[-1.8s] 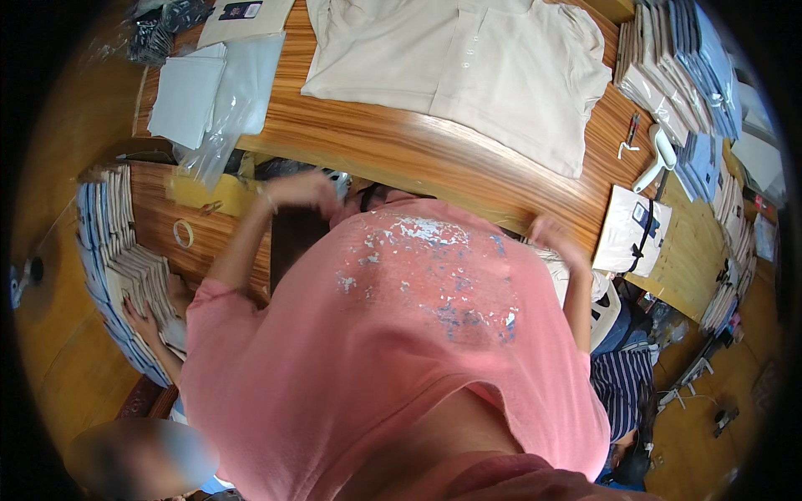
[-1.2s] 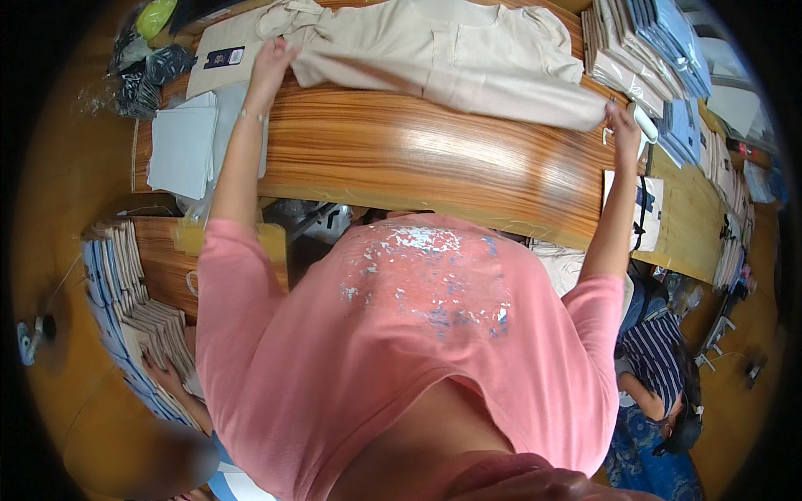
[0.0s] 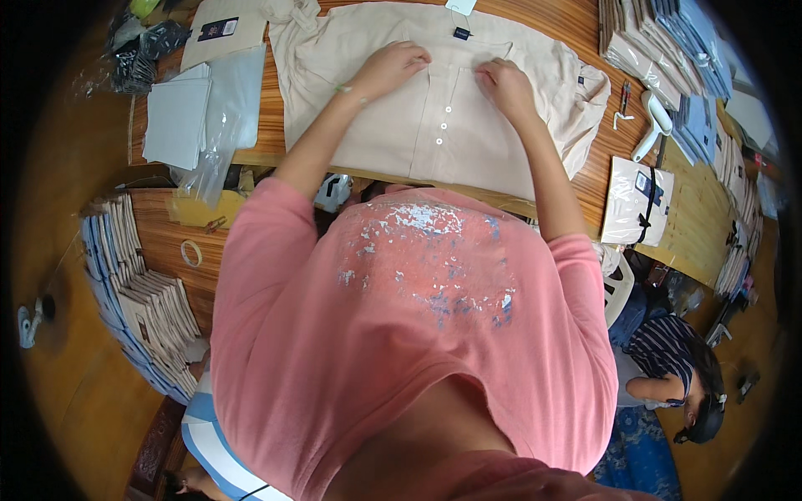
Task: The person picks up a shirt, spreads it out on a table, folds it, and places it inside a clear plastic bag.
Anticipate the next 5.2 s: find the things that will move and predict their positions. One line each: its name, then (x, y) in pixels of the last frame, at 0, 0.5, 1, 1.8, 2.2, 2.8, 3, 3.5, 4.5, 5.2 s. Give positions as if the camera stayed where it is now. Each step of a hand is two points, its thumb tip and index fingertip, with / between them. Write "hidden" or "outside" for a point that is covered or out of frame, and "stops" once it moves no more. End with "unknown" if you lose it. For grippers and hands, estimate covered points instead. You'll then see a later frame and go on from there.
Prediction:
cream button-up shirt: (436, 106) (440, 102) (439, 108) (440, 108) (446, 86) (588, 5) (451, 46) (412, 42) (392, 62) (431, 76)
left hand: (425, 67)/(424, 61) (442, 65)/(436, 62) (446, 68)/(437, 64) (339, 39)/(332, 31) outside unknown
right hand: (481, 75)/(482, 71) (461, 69)/(467, 65) (463, 71)/(466, 66) (557, 86)/(561, 80) (628, 112)/(629, 104) (706, 210)/(704, 192) (417, 186)/(407, 144) (547, 97)/(566, 81) (590, 129)/(592, 112) (559, 161)/(582, 150)

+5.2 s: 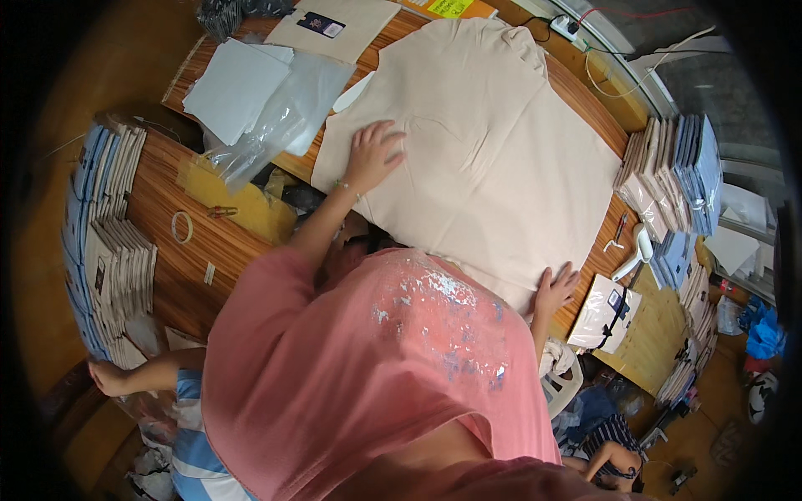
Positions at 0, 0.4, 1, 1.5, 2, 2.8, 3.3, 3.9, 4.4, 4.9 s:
cream button-up shirt: (476, 163) (475, 155) (475, 142) (469, 154) (475, 154) (483, 159) (469, 158) stops
thin paper sheet: (234, 89) (234, 89) (234, 89) (234, 89) (234, 89) (234, 89) (234, 89) (230, 89) (313, 71) (465, 177)
left hand: (402, 148)/(402, 128) (403, 65)/(399, 57) (383, 50)/(373, 40) (369, 142)/(365, 131) (366, 87)/(363, 67) (436, 46)/(437, 32) (397, 132)/(404, 108) (263, 95)/(252, 80) (269, 81)/(278, 80) (375, 148)/(366, 121)
right hand: (552, 267)/(574, 262) (566, 212)/(581, 203) (566, 213)/(582, 202) (568, 213)/(583, 203) (571, 211)/(583, 201) (590, 168)/(602, 158) (561, 238)/(581, 227) (554, 226)/(567, 212) (524, 210)/(529, 191) (509, 201)/(513, 196)

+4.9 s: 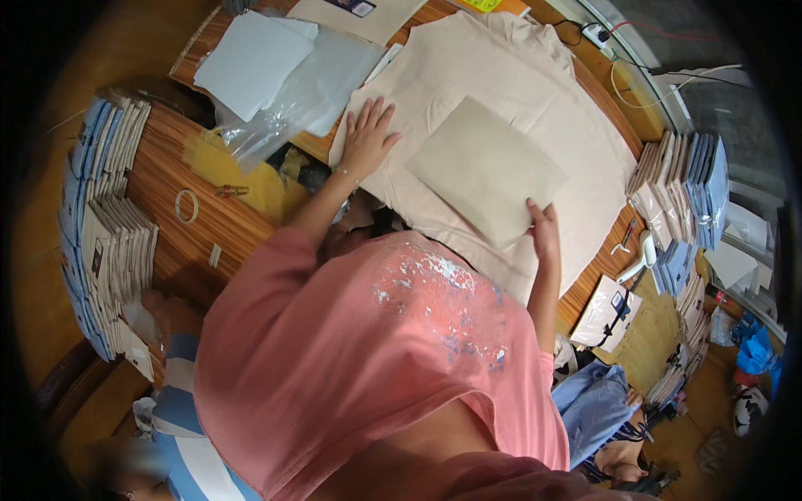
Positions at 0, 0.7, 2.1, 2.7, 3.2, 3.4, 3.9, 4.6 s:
cream button-up shirt: (501, 157) (501, 157) (501, 157) (501, 157) (501, 157) (501, 157) (490, 154) (522, 160)
thin paper sheet: (486, 170) (449, 100) (440, 103) (437, 107) (437, 98) (437, 97) (452, 104) (452, 104)
left hand: (400, 133)/(393, 105) (418, 147)/(428, 111) (414, 137)/(417, 107) (414, 137)/(414, 109) (412, 135)/(409, 110) (415, 141)/(414, 118) (375, 202)/(382, 206) (456, 94)/(453, 73)
right hand: (529, 199)/(532, 194) (493, 120)/(496, 125) (484, 129)/(497, 108) (484, 132)/(499, 110) (480, 130)/(493, 109) (493, 135)/(507, 119) (537, 302)/(549, 304) (598, 266)/(598, 259)

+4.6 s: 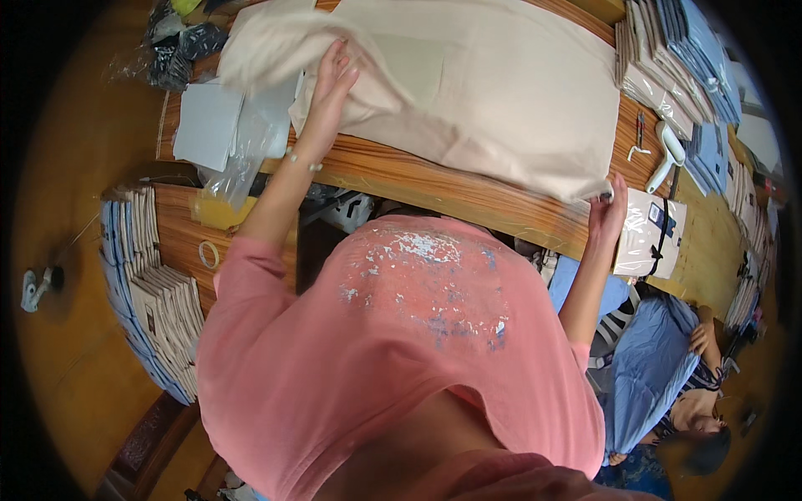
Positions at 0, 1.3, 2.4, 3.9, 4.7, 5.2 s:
cream button-up shirt: (464, 94) (477, 90) (424, 106) (451, 115) (461, 126) (462, 146)
left hand: (348, 70)/(344, 52) (425, 81)/(427, 71) (348, 99)/(338, 91) (276, 142)/(255, 143) (337, 58)/(336, 53) (408, 158)/(409, 142)
right hand: (614, 180)/(613, 172) (567, 168)/(584, 151) outside (542, 194)/(535, 180) (620, 158)/(631, 151) (603, 218)/(597, 201)

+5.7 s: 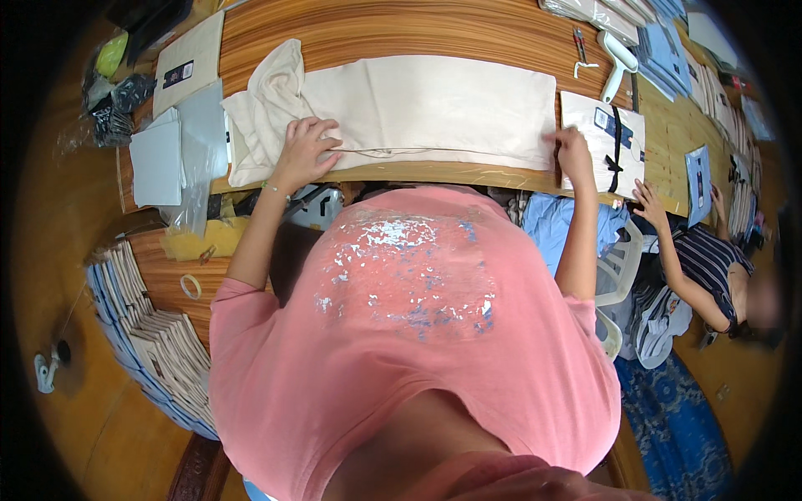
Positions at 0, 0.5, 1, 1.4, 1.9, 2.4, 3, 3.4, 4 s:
cream button-up shirt: (401, 113) (393, 112) (352, 110) (300, 123) (360, 117) (357, 116) (363, 119) (368, 115) (388, 113)
left hand: (337, 151)/(338, 139) (373, 153)/(386, 124) (383, 155)/(396, 129) (219, 88)/(238, 80) (320, 116)/(324, 121) (277, 117)/(276, 117) (260, 123)/(252, 122) (254, 110)/(249, 110) (385, 131)/(397, 112)
right hand: (562, 139)/(550, 130) (515, 123)/(524, 96) (319, 45)/(334, 48) (271, 100)/(264, 104) (444, 105)/(442, 114) (411, 105)/(403, 98) (473, 123)/(478, 124) (478, 87)/(482, 88) (546, 123)/(553, 112)

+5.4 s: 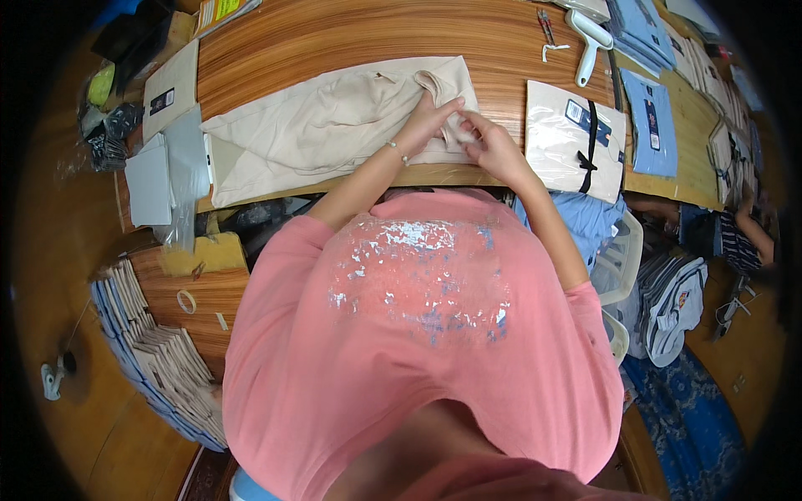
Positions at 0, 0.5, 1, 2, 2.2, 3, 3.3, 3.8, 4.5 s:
cream button-up shirt: (351, 125) (344, 124) (341, 127) (332, 140) (332, 125) (329, 121) stops
left hand: (459, 100)/(446, 89) (427, 123)/(422, 84) (464, 151)/(458, 108) (357, 162)/(377, 152) (269, 137)/(273, 130) (261, 143)/(263, 138) (261, 142)/(265, 137) (256, 139)/(264, 136) (280, 143)/(266, 148)
right hand: (467, 144)/(461, 114) (458, 141)/(454, 107) (464, 102)/(458, 76) (423, 98)/(407, 104) (330, 68)/(320, 58) (307, 67)/(315, 72) (304, 54)/(306, 59) (304, 57)/(300, 58) (301, 59)/(297, 63)

